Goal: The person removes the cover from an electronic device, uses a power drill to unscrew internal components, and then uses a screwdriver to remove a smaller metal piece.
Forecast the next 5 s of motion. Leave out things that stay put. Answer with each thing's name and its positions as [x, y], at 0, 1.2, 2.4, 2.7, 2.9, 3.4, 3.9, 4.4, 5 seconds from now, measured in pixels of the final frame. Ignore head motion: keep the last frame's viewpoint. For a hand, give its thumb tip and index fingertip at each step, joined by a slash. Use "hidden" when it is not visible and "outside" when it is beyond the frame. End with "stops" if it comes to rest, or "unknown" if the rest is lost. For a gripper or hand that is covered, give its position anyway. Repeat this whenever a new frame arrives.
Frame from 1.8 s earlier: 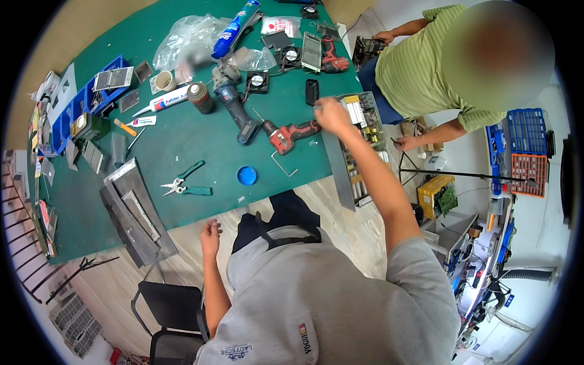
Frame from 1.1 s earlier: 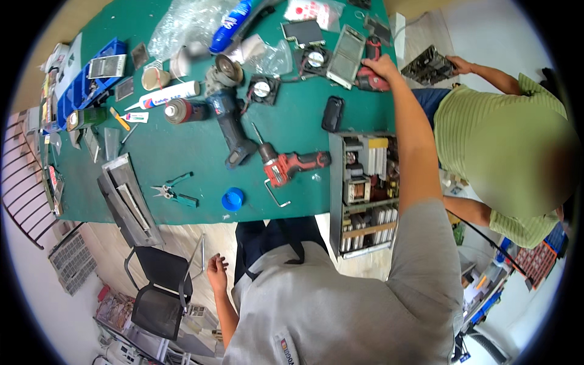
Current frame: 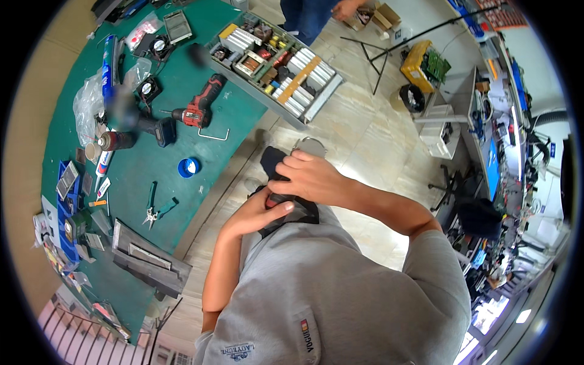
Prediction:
red and black cordless impact driver: [281, 190] [399, 133] [336, 73] [301, 44] [290, 38] [262, 15] outside [243, 3] [243, 13]
left hand: [291, 206]/[283, 195] [358, 159]/[346, 152] [272, 148]/[271, 146] [260, 143]/[261, 142] [252, 139]/[254, 138] [250, 126]/[253, 127] [251, 123]/[254, 125] [249, 123]/[251, 125] [251, 127]/[254, 129]
right hand: [288, 187]/[277, 185] [383, 145]/[376, 143] [343, 110]/[337, 104] [316, 85]/[310, 82] [306, 82]/[305, 82] [284, 56]/[281, 56] [288, 39]/[287, 39] [261, 33]/[269, 38] [266, 43]/[267, 40]

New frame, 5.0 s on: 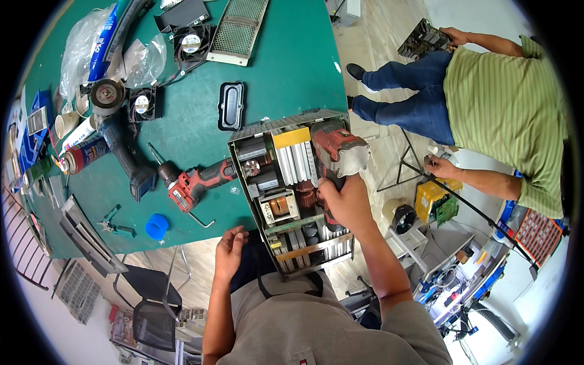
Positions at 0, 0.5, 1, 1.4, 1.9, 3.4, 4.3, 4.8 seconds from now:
red and black cordless impact driver: [338, 157] [339, 158] [294, 256] [149, 261] [104, 178] [103, 194] stops
green-handled screwdriver: hidden hidden [65, 193] [65, 193] [65, 193] [164, 275] [334, 302] [355, 302]
left hand: [239, 235]/[241, 229] [246, 236]/[246, 228] [292, 310]/[287, 272] [185, 301]/[180, 277] [112, 259]/[112, 250] [127, 280]/[130, 273] [318, 281]/[325, 279] [330, 280]/[338, 278]
right hand: [324, 182]/[330, 171] [329, 178]/[332, 183] [282, 279]/[288, 255] [167, 274]/[154, 252] [119, 187]/[107, 168] [195, 320]/[200, 303] [333, 320]/[351, 312] [353, 311]/[375, 302]

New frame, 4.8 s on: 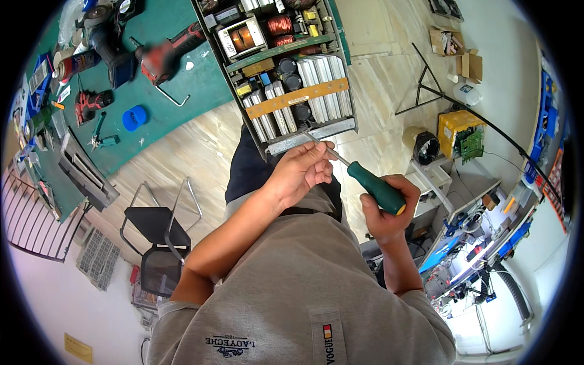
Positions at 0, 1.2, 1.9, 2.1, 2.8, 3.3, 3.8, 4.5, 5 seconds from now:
green-handled screwdriver: [358, 173] [351, 129] [345, 173] [340, 182] [308, 139] [269, 117] hidden hidden [299, 174]
metal panel with two fans: [310, 137] [306, 132] [311, 157] [310, 160] [288, 175] [289, 170] [286, 170] [289, 174] [287, 190]
left hand: [320, 143]/[334, 147] [273, 149]/[264, 143] [281, 163]/[263, 154] [293, 161]/[269, 150] [289, 170]/[267, 149] [296, 167]/[264, 142] [293, 163]/[261, 139] [295, 167]/[262, 142] [298, 196]/[272, 170]
right hand: [359, 199]/[391, 181] [349, 129]/[353, 119] [336, 172]/[341, 160] [330, 180]/[338, 168] [299, 145]/[297, 140] [262, 134]/[264, 123] [265, 137]/[268, 133] [269, 141]/[274, 138] [291, 177]/[295, 173]

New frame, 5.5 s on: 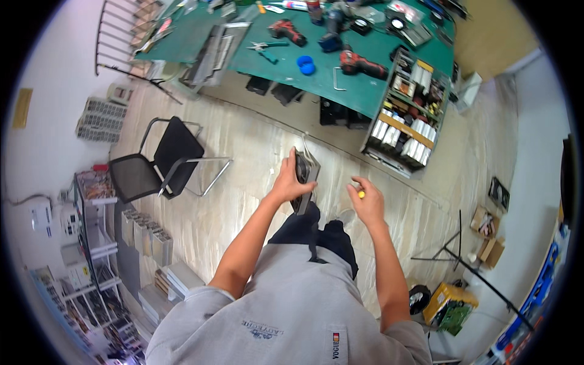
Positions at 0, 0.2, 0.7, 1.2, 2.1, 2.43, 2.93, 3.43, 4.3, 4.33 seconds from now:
green-handled screwdriver: [361, 193] [369, 207] [350, 256] [328, 199] [335, 193] [360, 213] [377, 200] stops
metal panel with two fans: [305, 180] [265, 155] [214, 73] [217, 43] [222, 52] stops
left hand: [314, 186]/[290, 147] [274, 151]/[245, 125] [226, 69]/[206, 57] [225, 42]/[209, 36] [331, 167]/[331, 176] [371, 193]/[366, 198] [391, 174]/[391, 177] stops
right hand: [350, 187]/[356, 180] [361, 200]/[366, 197] [349, 236]/[349, 242] [322, 196]/[328, 198] [333, 199]/[343, 199] [356, 215]/[358, 211] [373, 207]/[372, 204] [375, 207]/[372, 204] [382, 209]/[370, 204] [382, 208]/[375, 205]

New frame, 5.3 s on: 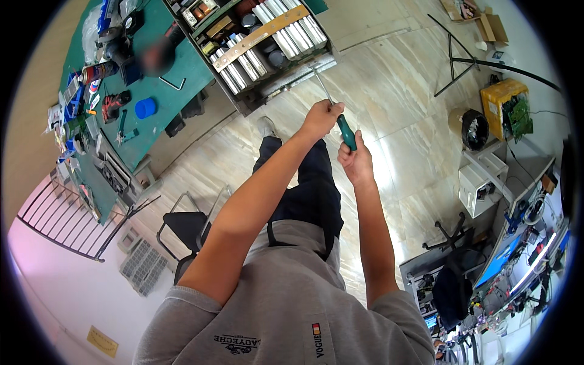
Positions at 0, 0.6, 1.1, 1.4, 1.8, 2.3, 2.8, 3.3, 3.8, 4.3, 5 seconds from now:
green-handled screwdriver: [338, 114] [340, 115] [338, 117] [341, 116] [342, 115] [337, 115] [341, 113] [342, 113] [341, 114] [343, 119] [358, 153]
left hand: [343, 106]/[337, 116] [354, 116]/[342, 122] [347, 119]/[336, 129] [349, 116]/[340, 127] [337, 95]/[331, 97] [318, 68]/[314, 73] [317, 67]/[312, 73] [317, 67]/[314, 74] [316, 68]/[315, 74] [318, 71]/[317, 77] [269, 146]/[272, 147]
right hand: [362, 130]/[342, 138] [362, 131]/[347, 135] [362, 133]/[343, 131] [366, 131]/[345, 132] [371, 129]/[355, 130] [360, 132]/[347, 135] [365, 132]/[351, 136] [366, 131]/[354, 135] [365, 130]/[354, 134] [364, 136]/[355, 139] [378, 165]/[372, 167]

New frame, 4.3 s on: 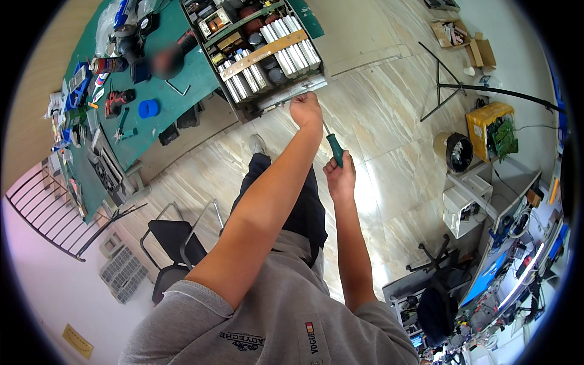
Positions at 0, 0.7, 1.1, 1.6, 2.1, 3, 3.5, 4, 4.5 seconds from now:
red and black cordless impact driver: [118, 100] [118, 100] [118, 100] [118, 100] [118, 100] [118, 100] [117, 103] [107, 109] [297, 144]
green-handled screwdriver: [329, 135] [343, 168] [317, 169] [305, 168] [316, 151] [144, 130] stops
left hand: [309, 91]/[308, 96] [260, 157]/[262, 159] [155, 114]/[155, 117] [182, 138]/[179, 132] [268, 175]/[272, 166] [155, 136]/[153, 142] [152, 150]/[146, 150] [169, 154]/[169, 149] [246, 141]/[248, 148]
right hand: [348, 151]/[339, 154] [361, 179]/[356, 182] [340, 178]/[336, 185] [326, 180]/[322, 183] [342, 166]/[340, 160] [200, 52]/[190, 33] [126, 101]/[125, 87] [113, 118]/[111, 101] [292, 173]/[300, 136]

